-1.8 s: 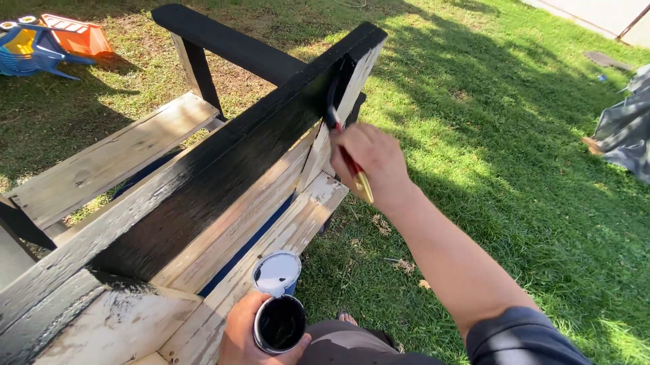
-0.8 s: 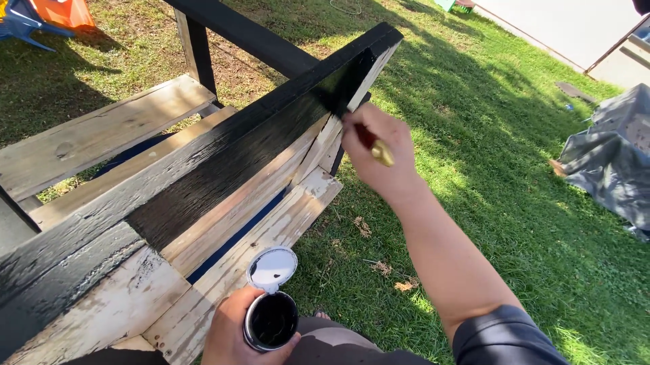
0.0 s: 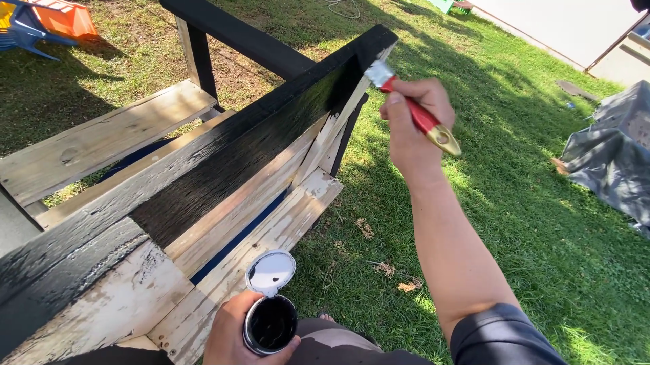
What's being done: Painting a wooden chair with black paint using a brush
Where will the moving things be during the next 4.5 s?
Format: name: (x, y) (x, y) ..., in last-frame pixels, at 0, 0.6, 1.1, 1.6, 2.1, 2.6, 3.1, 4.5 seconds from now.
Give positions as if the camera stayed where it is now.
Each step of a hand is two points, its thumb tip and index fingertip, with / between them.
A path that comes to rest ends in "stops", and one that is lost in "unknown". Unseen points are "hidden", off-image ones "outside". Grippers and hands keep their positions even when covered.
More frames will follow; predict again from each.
red and gold paintbrush: (410, 105) (373, 140) (352, 155) (355, 169) (355, 154) (357, 156) (367, 155) (463, 226)
small paint container with white flip lid: (270, 323) (275, 323) (275, 325) (276, 326) (273, 328) (273, 325) (272, 322) (271, 309)
left hand: (298, 341)/(271, 306) (301, 339)/(278, 304) (302, 342)/(273, 301) (303, 344)/(273, 302) (299, 346)/(267, 303) (299, 343)/(269, 299) (298, 340)/(268, 295) (300, 325)/(257, 285)
right hand: (393, 96)/(394, 92) (355, 135)/(356, 141) (347, 147)/(344, 148) (346, 164)/(346, 164) (347, 151)/(346, 152) (350, 148)/(347, 150) (360, 145)/(360, 149) (453, 227)/(452, 219)

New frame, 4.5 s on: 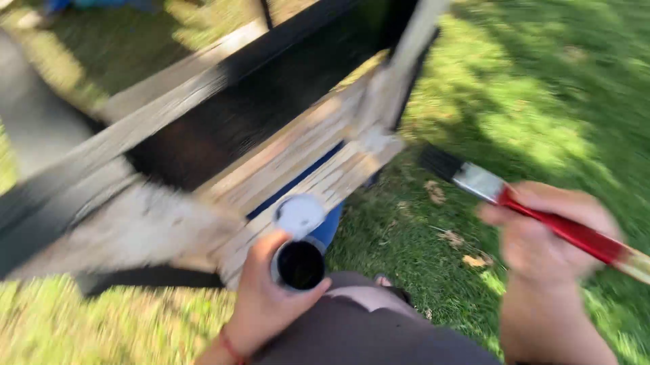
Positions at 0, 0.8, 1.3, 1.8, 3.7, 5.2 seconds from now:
red and gold paintbrush: (543, 215) (414, 181) (293, 149) (266, 158) hidden (457, 61)
small paint container with white flip lid: (299, 264) (373, 224) (335, 354) (313, 356) (458, 169) (371, 191)
left hand: (324, 284)/(288, 239) (401, 223)/(350, 207) (364, 324)/(306, 348) (343, 327)/(284, 350) (446, 157)/(435, 147) (398, 195)/(350, 175)

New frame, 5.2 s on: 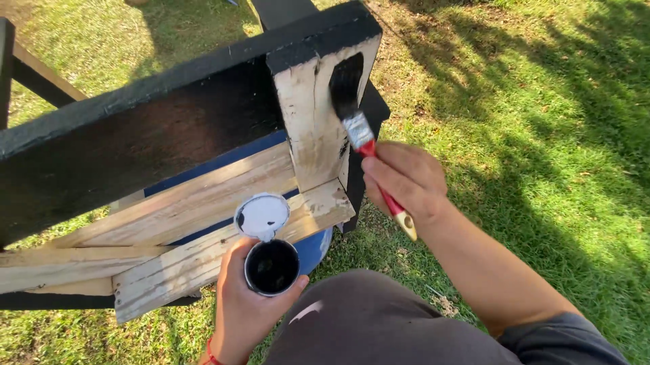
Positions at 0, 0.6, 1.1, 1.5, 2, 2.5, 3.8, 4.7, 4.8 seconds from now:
red and gold paintbrush: (372, 159) (385, 191) (388, 176) (383, 187) (369, 169) (425, 161) (586, 70) (548, 43) (548, 99)
small paint container with white flip lid: (271, 267) (253, 275) (257, 275) (258, 277) (253, 281) (253, 282) (363, 304) (282, 303) (266, 299)
left hand: (299, 280)/(257, 241) (286, 287)/(243, 253) (288, 286)/(245, 253) (288, 289)/(247, 254) (283, 291)/(242, 257) (283, 295)/(242, 261) (396, 300)/(336, 288) (319, 310)/(265, 280) (304, 311)/(250, 276)
right hand: (366, 172)/(370, 166) (377, 199)/(375, 191) (375, 182)/(375, 182) (369, 190)/(369, 191) (347, 166)/(342, 159) (390, 164)/(390, 149) (601, 69)/(546, 65) (533, 53)/(511, 37) (527, 97)/(509, 79)

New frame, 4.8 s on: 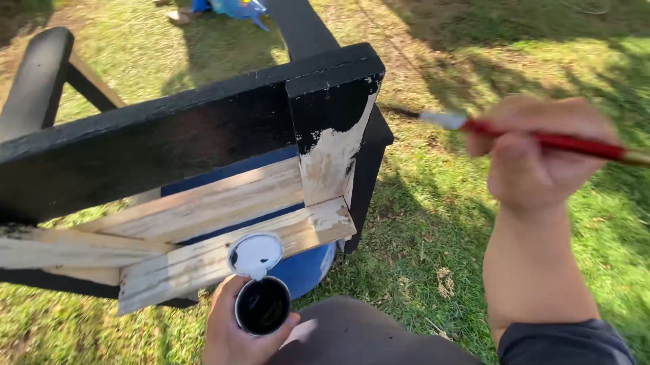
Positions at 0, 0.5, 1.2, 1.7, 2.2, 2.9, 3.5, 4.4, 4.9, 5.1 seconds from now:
red and gold paintbrush: (518, 135) (471, 99) (504, 133) (418, 158) (396, 197) (368, 187) (444, 128) (438, 173) (368, 190) (388, 182)
small paint container with white flip lid: (262, 304) (259, 303) (252, 307) (251, 315) (248, 321) (246, 324) (250, 323) (246, 329) stops
left hand: (296, 319)/(249, 280) (288, 321)/(252, 281) (286, 321)/(241, 279) (285, 331)/(241, 288) (283, 335)/(240, 295) (282, 336)/(243, 299) (283, 336)/(244, 299) (279, 343)/(239, 304) stops
right hand: (500, 131)/(487, 116) (445, 94)/(439, 97) (471, 125)/(464, 129) (400, 146)/(390, 147) (395, 186)/(383, 183) (357, 170)/(351, 162) (423, 110)/(413, 127) (406, 151)/(398, 155) (345, 181)/(357, 199) (366, 176)/(369, 165)

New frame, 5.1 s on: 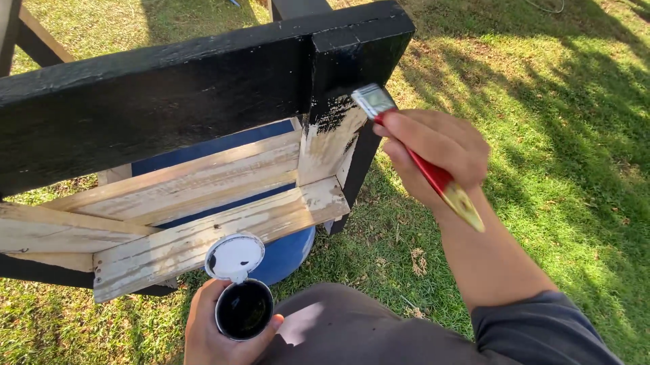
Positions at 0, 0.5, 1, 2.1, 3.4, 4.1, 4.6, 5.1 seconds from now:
red and gold paintbrush: (411, 152) (360, 202) (364, 176) (347, 179) (396, 172) (436, 172) (393, 178) (412, 156)
left hand: (277, 319)/(232, 282) (279, 317)/(233, 282) (282, 322)/(237, 285) (277, 325)/(232, 284) (286, 323)/(247, 281) (282, 327)/(238, 285) stops
right hand: (388, 146)/(392, 135) (344, 190)/(346, 188) (356, 174)/(356, 171) (328, 178)/(325, 173) (390, 163)/(388, 164) (432, 168)/(423, 160) (390, 173)/(392, 168) (404, 144)/(402, 144)

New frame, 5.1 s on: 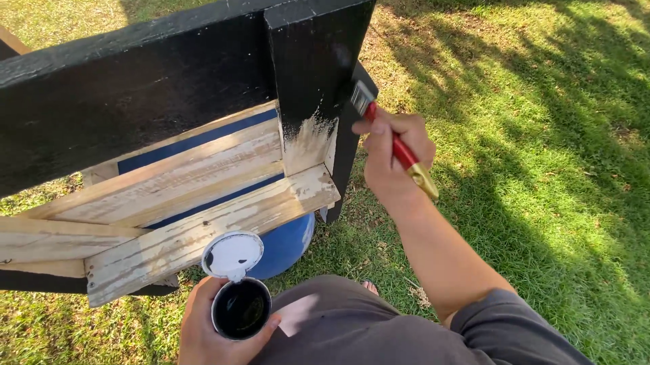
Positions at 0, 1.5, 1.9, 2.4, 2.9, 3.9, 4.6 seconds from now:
red and gold paintbrush: (392, 137) (362, 189) (339, 169) (404, 137) (350, 187) (330, 285) (338, 237)
small paint container with white flip lid: (241, 307) (233, 309) (235, 308) (237, 311) (237, 311) (255, 279) (261, 265)
left hand: (275, 319)/(229, 282) (269, 318)/(221, 287) (269, 319)/(222, 284) (271, 319)/(227, 285) (271, 321)/(223, 289) (245, 258)/(239, 245) (259, 248)/(248, 239)
right hand: (383, 125)/(380, 125) (354, 183)/(351, 182) (329, 164)/(333, 176) (391, 136)/(389, 133) (355, 192)/(369, 200) (296, 305)/(292, 272) (323, 242)/(321, 235)

